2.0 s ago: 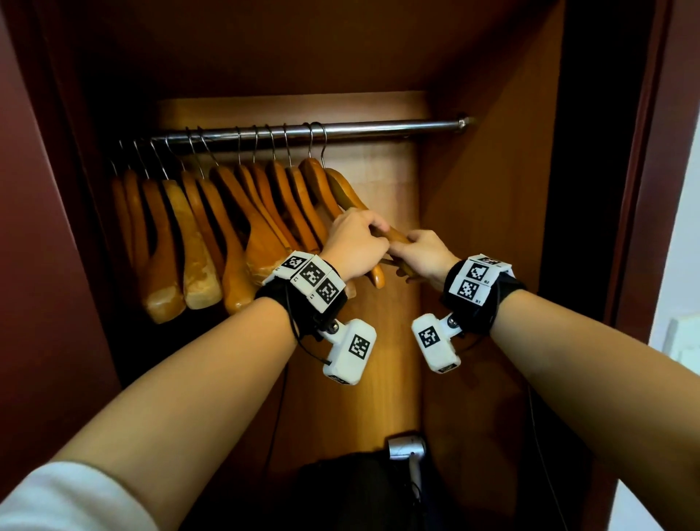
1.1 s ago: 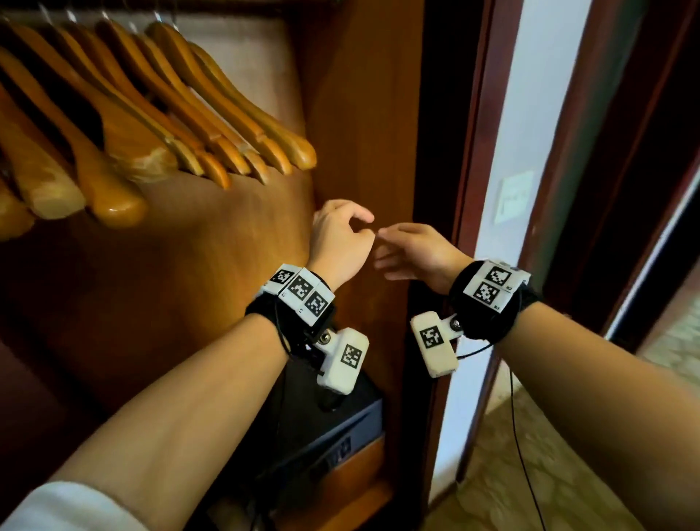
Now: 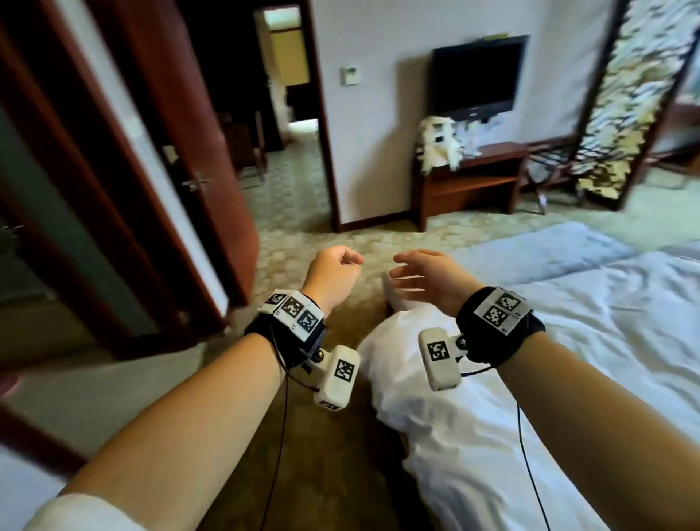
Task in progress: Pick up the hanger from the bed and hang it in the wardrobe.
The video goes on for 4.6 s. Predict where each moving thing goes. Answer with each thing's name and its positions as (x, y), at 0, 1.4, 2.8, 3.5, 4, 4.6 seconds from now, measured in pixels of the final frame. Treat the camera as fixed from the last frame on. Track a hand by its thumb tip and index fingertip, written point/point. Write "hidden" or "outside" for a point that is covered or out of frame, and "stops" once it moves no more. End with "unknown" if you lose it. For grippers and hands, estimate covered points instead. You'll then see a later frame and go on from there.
left hand: (361, 267)/(372, 264) outside outside outside outside outside
right hand: (404, 257)/(400, 258) outside outside outside outside outside

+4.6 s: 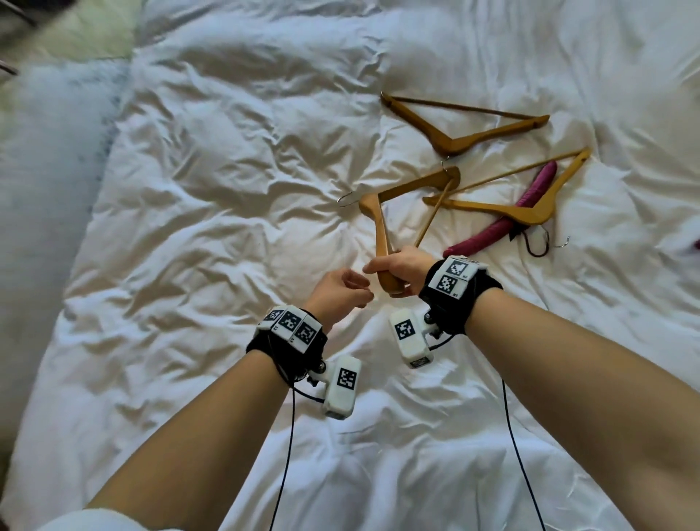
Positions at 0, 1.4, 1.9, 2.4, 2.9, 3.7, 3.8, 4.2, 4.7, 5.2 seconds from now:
wide-shouldered wooden hanger: (375, 206) (348, 273) (311, 221) hidden hidden hidden hidden hidden hidden hidden
left hand: (371, 295)/(369, 285) (363, 317)/(368, 337) (286, 325)/(281, 301) outside unknown
right hand: (363, 271)/(379, 270) (371, 289)/(335, 364) (366, 436)/(347, 438) outside unknown

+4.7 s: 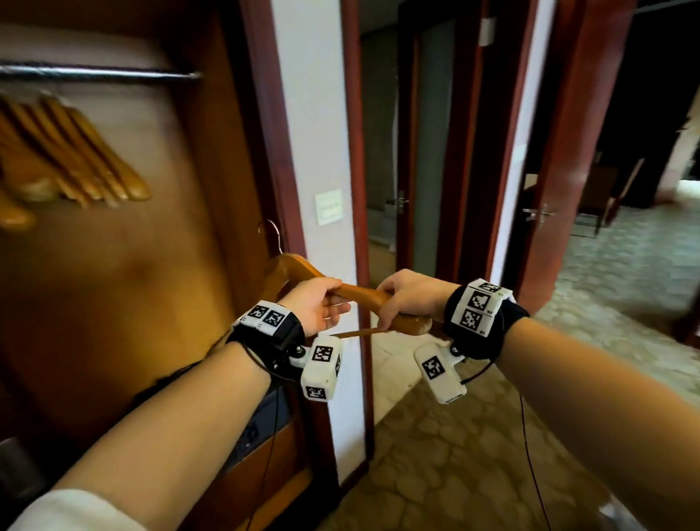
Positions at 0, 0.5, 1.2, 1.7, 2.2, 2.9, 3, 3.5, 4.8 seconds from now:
wide-shouldered wooden hanger: (297, 270) (218, 225) (188, 127) (140, 112) (119, 111) (112, 117) (112, 118) (116, 122) hidden
left hand: (346, 283)/(351, 289) (258, 239)/(262, 243) (225, 163)/(219, 153) (171, 147)/(171, 135) (151, 157)/(152, 145) (154, 162)/(161, 154) (153, 164)/(162, 154) (159, 182)/(170, 162) (353, 285)/(358, 275)
right hand: (384, 330)/(382, 315) (282, 278)/(288, 269) (225, 186)/(227, 163) (181, 168)/(186, 142) (162, 166)/(168, 143) (153, 178)/(155, 158) (153, 179)/(157, 161) (157, 181)/(168, 160) (387, 300)/(394, 290)

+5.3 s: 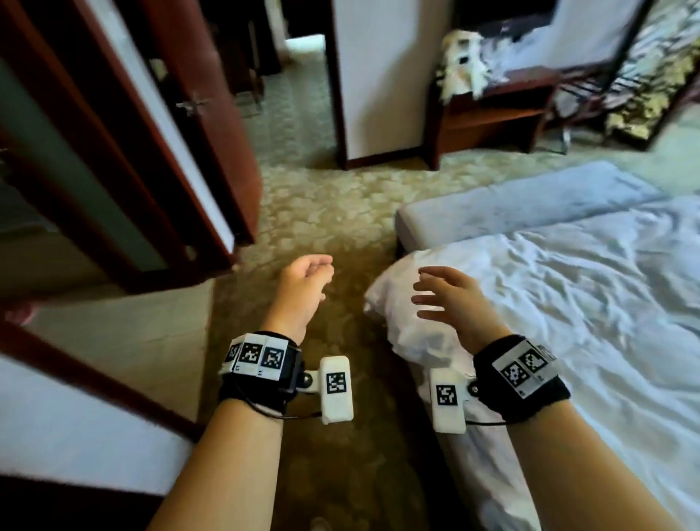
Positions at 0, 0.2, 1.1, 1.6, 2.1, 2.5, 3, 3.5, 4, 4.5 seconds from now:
left hand: (325, 267)/(331, 260) (417, 257)/(425, 253) outside outside outside outside outside outside outside outside
right hand: (416, 279)/(411, 275) (526, 286)/(514, 284) outside outside outside outside outside outside outside outside

